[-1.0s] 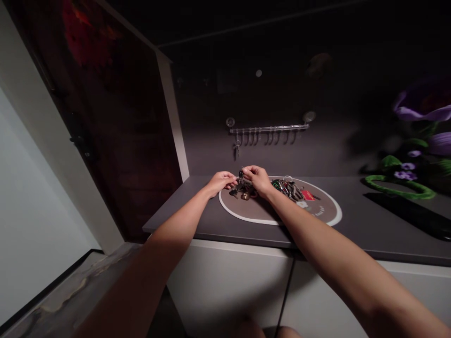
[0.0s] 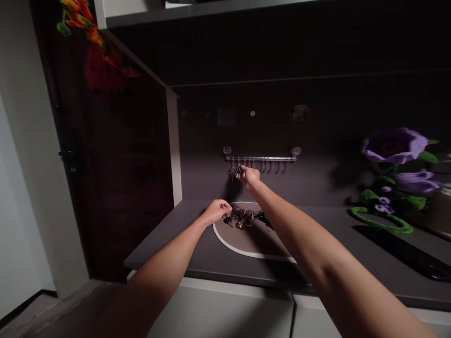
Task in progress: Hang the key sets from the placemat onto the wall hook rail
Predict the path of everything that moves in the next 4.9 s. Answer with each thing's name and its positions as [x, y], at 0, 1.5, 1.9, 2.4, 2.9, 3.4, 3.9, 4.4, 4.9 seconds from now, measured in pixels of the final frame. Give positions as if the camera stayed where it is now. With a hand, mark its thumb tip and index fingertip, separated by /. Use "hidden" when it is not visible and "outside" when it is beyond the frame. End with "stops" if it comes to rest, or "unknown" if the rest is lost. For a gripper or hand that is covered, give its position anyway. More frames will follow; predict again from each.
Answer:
small key set with black heads: [228, 220] [228, 220] [228, 220] [228, 220] [229, 217] [229, 211] [231, 212] [234, 207] [242, 191]
left hand: [232, 208]/[232, 211] [231, 210]/[231, 210] [230, 214]/[229, 214] [229, 217]/[227, 218] [230, 209]/[229, 210] [230, 204]/[227, 204] [231, 204]/[228, 203] [232, 201]/[231, 201] [236, 209]/[235, 211]
right hand: [242, 166]/[242, 167] [241, 180]/[240, 179] [237, 206]/[236, 206] [235, 214]/[234, 214] [234, 212]/[234, 212] [232, 207]/[232, 207] [232, 206]/[231, 206] [235, 202]/[236, 203] [242, 186]/[243, 188]

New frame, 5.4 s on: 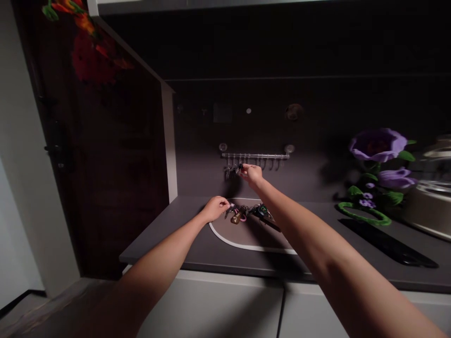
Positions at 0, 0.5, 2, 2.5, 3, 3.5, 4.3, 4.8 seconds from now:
key set with pink loop: [243, 217] [243, 217] [243, 217] [243, 217] [243, 217] [243, 217] [233, 213] [233, 213]
left hand: [230, 205]/[231, 208] [230, 206]/[231, 209] [228, 205]/[228, 207] [228, 207]/[227, 208] [231, 213]/[228, 211] [226, 210]/[228, 212] [224, 199]/[224, 202] [224, 196]/[224, 196]
right hand: [242, 166]/[242, 165] [241, 165]/[242, 164] [242, 175]/[242, 173] [237, 200]/[235, 200] [236, 207]/[233, 206] [236, 207]/[233, 206] [233, 204]/[231, 204] [229, 204]/[227, 204]

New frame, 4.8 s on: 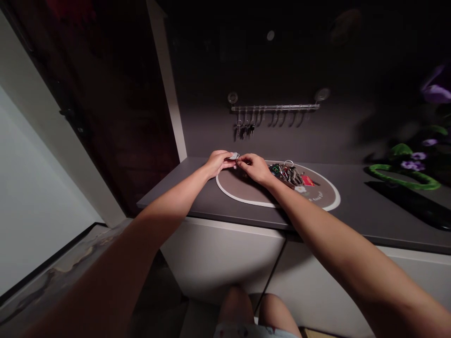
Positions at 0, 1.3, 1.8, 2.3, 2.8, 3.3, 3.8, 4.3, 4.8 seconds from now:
key set with pink loop: [235, 161] [243, 162] [252, 161] [270, 149] [265, 132] [260, 132] [258, 137] stops
left hand: [234, 155]/[233, 156] [238, 155]/[238, 158] [243, 156]/[243, 160] [251, 149]/[254, 151] [251, 157]/[253, 161] [249, 157]/[251, 160] [247, 157]/[249, 161] [244, 157]/[246, 160] [243, 162]/[246, 162]
right hand: [238, 163]/[237, 163] [246, 150]/[246, 152] [253, 145]/[253, 150] [269, 131]/[269, 139] [267, 119]/[268, 121] [264, 118]/[265, 118] [262, 122]/[263, 124] [263, 125]/[264, 126] [261, 143]/[260, 144]

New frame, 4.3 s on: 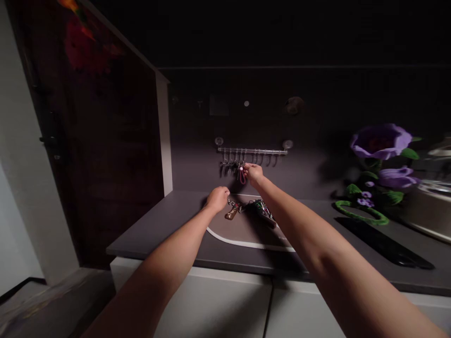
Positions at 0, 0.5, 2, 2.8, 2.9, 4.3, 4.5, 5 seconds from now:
small silver key set: hidden hidden [232, 201] [233, 198] [233, 198] [249, 173] [247, 167] [246, 165]
left hand: [228, 192]/[230, 195] [227, 197]/[230, 197] [232, 192]/[234, 194] [233, 187]/[233, 188] [232, 187]/[233, 187] [240, 196]/[239, 202] stops
right hand: [243, 164]/[244, 165] [242, 180]/[242, 180] [234, 197]/[232, 195] [233, 190]/[235, 191] [234, 189]/[235, 191] [250, 168]/[251, 166] [249, 162]/[250, 160] [248, 161]/[248, 158]

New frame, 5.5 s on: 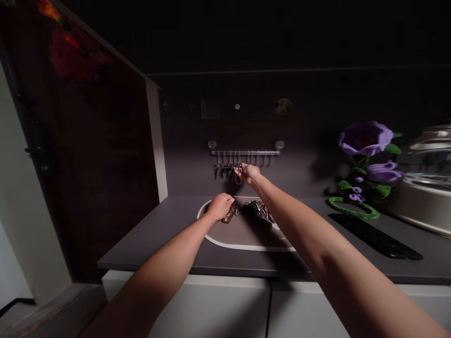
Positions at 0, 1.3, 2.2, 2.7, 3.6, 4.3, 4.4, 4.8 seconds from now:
key set with brown strap: [228, 217] [228, 217] [228, 217] [225, 218] [223, 209] [226, 207] [227, 207] [232, 208]
left hand: [233, 199]/[233, 205] [230, 200]/[232, 202] [234, 208]/[234, 206] [233, 213]/[231, 211] [229, 198]/[232, 198] [229, 195]/[230, 194] stops
right hand: [241, 166]/[241, 164] [243, 174]/[244, 172] [243, 202]/[240, 199] [243, 201]/[239, 200] [238, 202]/[236, 200] [239, 197]/[238, 198] stops

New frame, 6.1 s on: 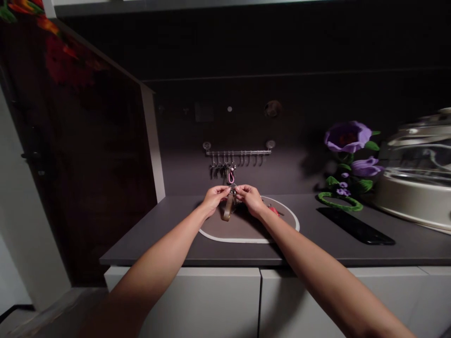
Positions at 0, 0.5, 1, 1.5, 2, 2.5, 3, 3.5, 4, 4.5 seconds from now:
key set with brown strap: [229, 205] [237, 180] [235, 172] [235, 174] [237, 175] [239, 177] stops
key set with black fob: hidden [240, 206] [240, 206] [240, 206] [240, 206] [240, 206] [240, 206] [240, 206] [233, 202] [231, 196]
left hand: [232, 189]/[232, 188] [231, 193]/[233, 195] [232, 195]/[234, 198] [232, 195]/[234, 198] [231, 196]/[233, 198] [231, 199]/[233, 200] [238, 209]/[237, 211] [234, 206]/[234, 209] [228, 199]/[229, 203] [225, 194]/[226, 193]
right hand: [235, 188]/[236, 191] [242, 167]/[241, 169] [244, 160]/[244, 160] [242, 163]/[243, 163] [242, 165]/[243, 165] [245, 172]/[245, 169] [247, 186]/[247, 183] [251, 198]/[248, 196] [249, 201]/[245, 199] [248, 200]/[243, 199]

